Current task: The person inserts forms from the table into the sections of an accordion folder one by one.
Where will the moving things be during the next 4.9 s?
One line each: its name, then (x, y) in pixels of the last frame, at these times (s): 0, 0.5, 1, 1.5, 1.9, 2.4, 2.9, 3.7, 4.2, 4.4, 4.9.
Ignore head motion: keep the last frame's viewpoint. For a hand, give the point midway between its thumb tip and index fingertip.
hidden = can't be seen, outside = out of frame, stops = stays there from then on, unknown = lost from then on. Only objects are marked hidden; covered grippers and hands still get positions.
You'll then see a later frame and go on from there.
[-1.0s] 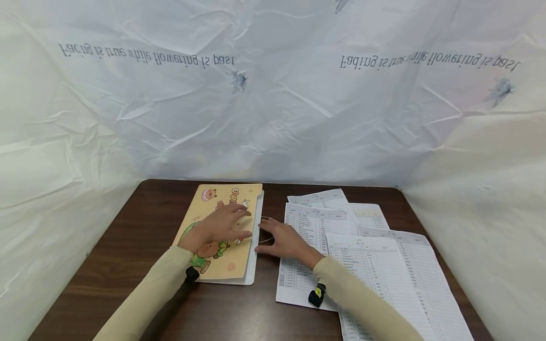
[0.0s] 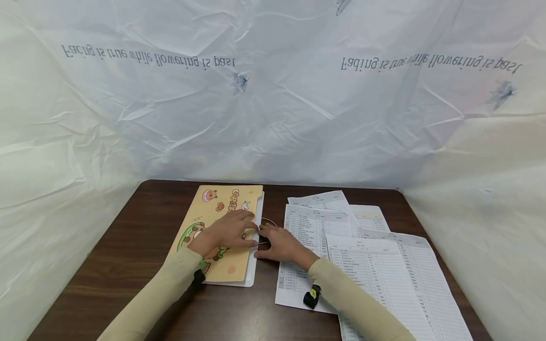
left hand: (258, 238) (257, 233) (254, 228) (248, 219) (242, 217) (238, 215) (231, 211) (221, 205) (221, 205) (220, 204) (217, 203)
right hand: (255, 244) (256, 245) (256, 245) (256, 245) (256, 245) (256, 245) (256, 245) (256, 245) (256, 245) (258, 244) (275, 236)

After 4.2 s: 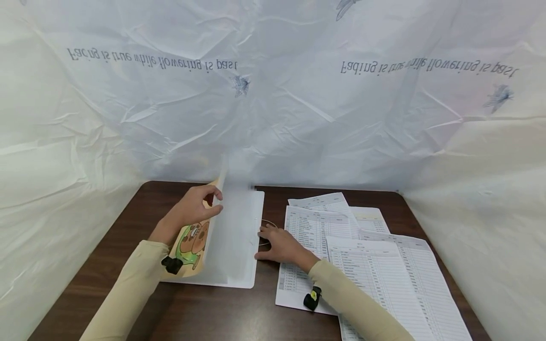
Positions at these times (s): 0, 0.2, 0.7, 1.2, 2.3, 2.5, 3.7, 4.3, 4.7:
left hand: (222, 205) (221, 205) (218, 203) (217, 203) (212, 201) stops
right hand: (257, 246) (259, 245) (275, 237) (309, 236) (398, 264) (405, 270) (411, 291) (413, 284) (416, 273)

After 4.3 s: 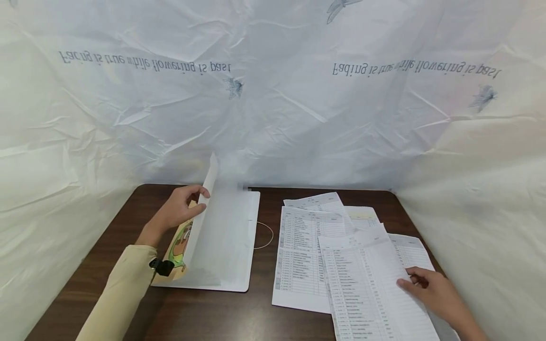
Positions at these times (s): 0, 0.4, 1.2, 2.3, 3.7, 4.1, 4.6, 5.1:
printed white form: (367, 285) (370, 279) (357, 266) (326, 229) (263, 199) (252, 202) (242, 208) (252, 200)
right hand: (406, 281) (409, 270) (391, 254) (362, 223) (300, 192) (288, 194) (278, 197) (288, 191)

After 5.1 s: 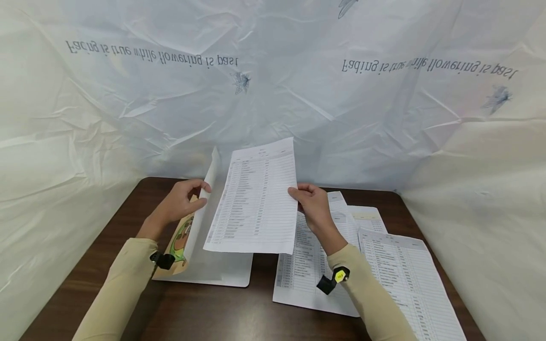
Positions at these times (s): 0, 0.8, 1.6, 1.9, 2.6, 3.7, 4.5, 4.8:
printed white form: (256, 197) (265, 195) (249, 200) (244, 204) (236, 206) (229, 208) (229, 208) (225, 210)
right hand: (293, 189) (302, 185) (283, 186) (279, 186) (270, 187) (259, 190) (257, 191) (251, 195)

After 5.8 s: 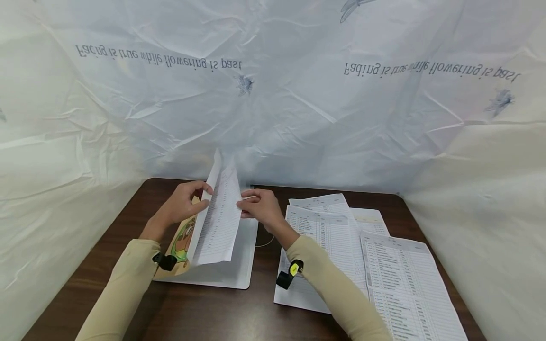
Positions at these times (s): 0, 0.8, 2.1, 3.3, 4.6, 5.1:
right hand: (239, 201) (228, 208) (227, 209) (251, 200) (343, 224) (358, 241)

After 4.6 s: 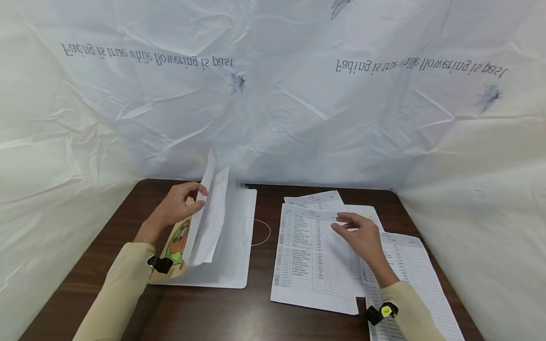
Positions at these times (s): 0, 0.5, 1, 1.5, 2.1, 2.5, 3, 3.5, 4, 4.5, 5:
printed white form: (314, 255) (314, 255) (314, 255) (314, 255) (314, 254) (314, 254) (315, 252) (316, 247) (316, 241) (319, 229) (308, 219)
right hand: (338, 221) (352, 237) (350, 247) (349, 250) (349, 251) (350, 249) (351, 247) (353, 242) (353, 232) (359, 221) (348, 212)

